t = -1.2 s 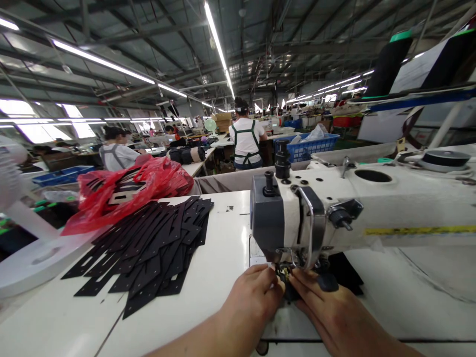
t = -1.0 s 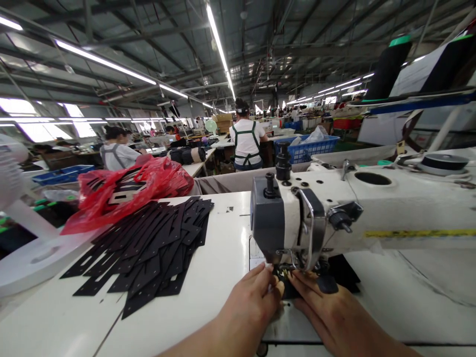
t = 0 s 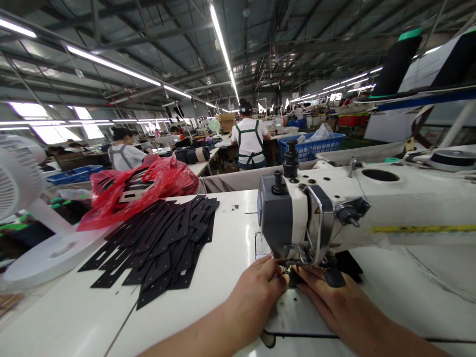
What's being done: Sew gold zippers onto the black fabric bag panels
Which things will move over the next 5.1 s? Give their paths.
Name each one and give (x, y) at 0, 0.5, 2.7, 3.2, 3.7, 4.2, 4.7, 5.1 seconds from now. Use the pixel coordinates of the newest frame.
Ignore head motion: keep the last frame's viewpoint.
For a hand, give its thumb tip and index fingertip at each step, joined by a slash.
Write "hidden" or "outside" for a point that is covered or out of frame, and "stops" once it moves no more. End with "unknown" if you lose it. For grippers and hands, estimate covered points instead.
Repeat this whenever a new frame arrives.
black fabric panel with gold zipper: (331, 270) (330, 269) (361, 309) (359, 310) (353, 319) (357, 309) (355, 308) (351, 307)
left hand: (288, 283)/(292, 283) (285, 281)/(290, 284) outside outside/(374, 354) (283, 290)/(290, 281) (288, 291)/(293, 284) (288, 287)/(292, 281) (284, 282)/(289, 279)

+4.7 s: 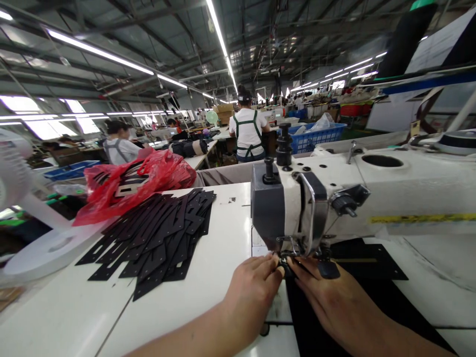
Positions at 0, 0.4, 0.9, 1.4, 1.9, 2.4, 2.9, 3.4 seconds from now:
black fabric panel with gold zipper: (350, 297) (347, 295) (349, 297) (345, 295) (346, 289) (367, 345) outside outside
left hand: (283, 277)/(287, 271) (280, 272)/(285, 269) (279, 266)/(283, 270) (277, 266)/(282, 268) (276, 266)/(282, 270) outside/(261, 337) unknown
right hand: (305, 271)/(286, 266) (303, 270)/(283, 264) (301, 267)/(284, 264) (302, 266)/(284, 260) (300, 269)/(290, 251) outside/(316, 331) outside/(312, 323) outside

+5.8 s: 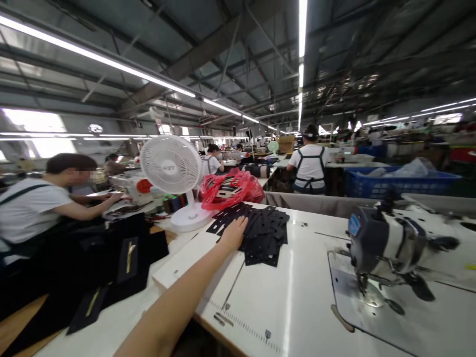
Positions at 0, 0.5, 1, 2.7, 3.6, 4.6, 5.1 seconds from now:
black slotted zipper facing strip: hidden hidden hidden (318, 299) (318, 299) (315, 326) (329, 343)

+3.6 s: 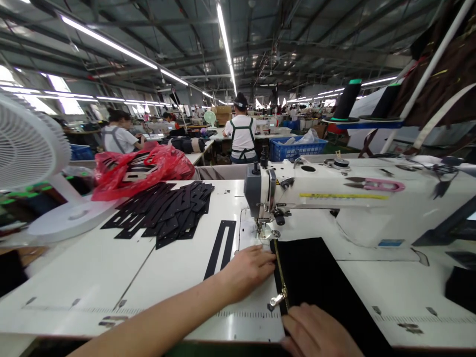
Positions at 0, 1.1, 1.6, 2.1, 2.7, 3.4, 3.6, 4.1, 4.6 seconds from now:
black fabric panel with gold zipper: (320, 293) (296, 259) (297, 267) (296, 266) (297, 262) (296, 259) (293, 254) (291, 249) (289, 241)
black slotted zipper facing strip: (220, 250) (218, 272) (225, 280) (266, 269) (263, 261) (266, 261) (265, 259) (267, 254) (265, 248)
left hand: (271, 266)/(278, 269) (212, 305)/(226, 260) (219, 274)/(231, 266) (262, 256)/(265, 253) (254, 259)/(264, 253) (258, 258)/(264, 255) (259, 255)/(264, 253) (261, 247)/(265, 246) (261, 241)/(266, 240)
right hand: (289, 327)/(282, 319) (281, 262)/(271, 239) (277, 264)/(268, 242) (279, 268)/(265, 244) (265, 267)/(260, 241) (278, 266)/(264, 242) (278, 266)/(264, 242) (278, 258)/(264, 235) (275, 250)/(263, 228)

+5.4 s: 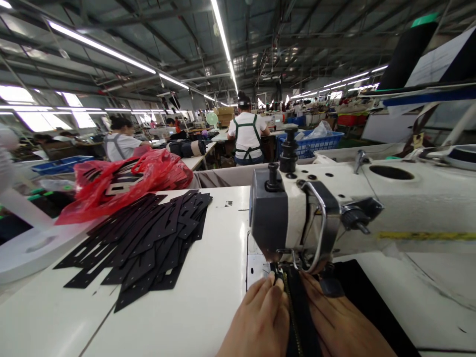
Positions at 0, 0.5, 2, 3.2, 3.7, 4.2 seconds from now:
black fabric panel with gold zipper: (344, 309) (345, 314) (338, 298) (325, 259) (339, 294) (340, 294)
black slotted zipper facing strip: (296, 317) (297, 325) (293, 298) (297, 269) (298, 301) (296, 304)
left hand: (280, 303)/(292, 296) (291, 302)/(297, 294) (285, 289)/(289, 286) (285, 281)/(280, 274) (292, 303)/(292, 300) (288, 314)/(294, 304)
right hand: (310, 326)/(286, 286) (313, 322)/(284, 280) (307, 294)/(281, 267) unknown

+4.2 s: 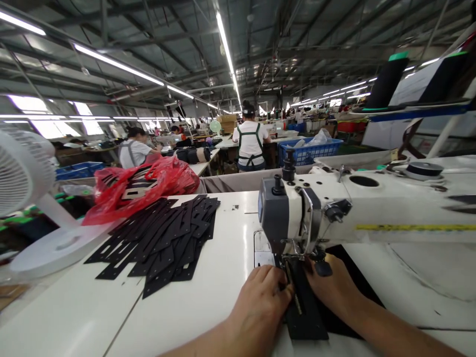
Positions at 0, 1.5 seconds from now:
black fabric panel with gold zipper: (335, 283) (330, 263)
black slotted zipper facing strip: (297, 293) (292, 268)
left hand: (291, 299)/(296, 291) (286, 279)/(287, 279)
right hand: (303, 265)/(302, 275) (309, 274)/(291, 272)

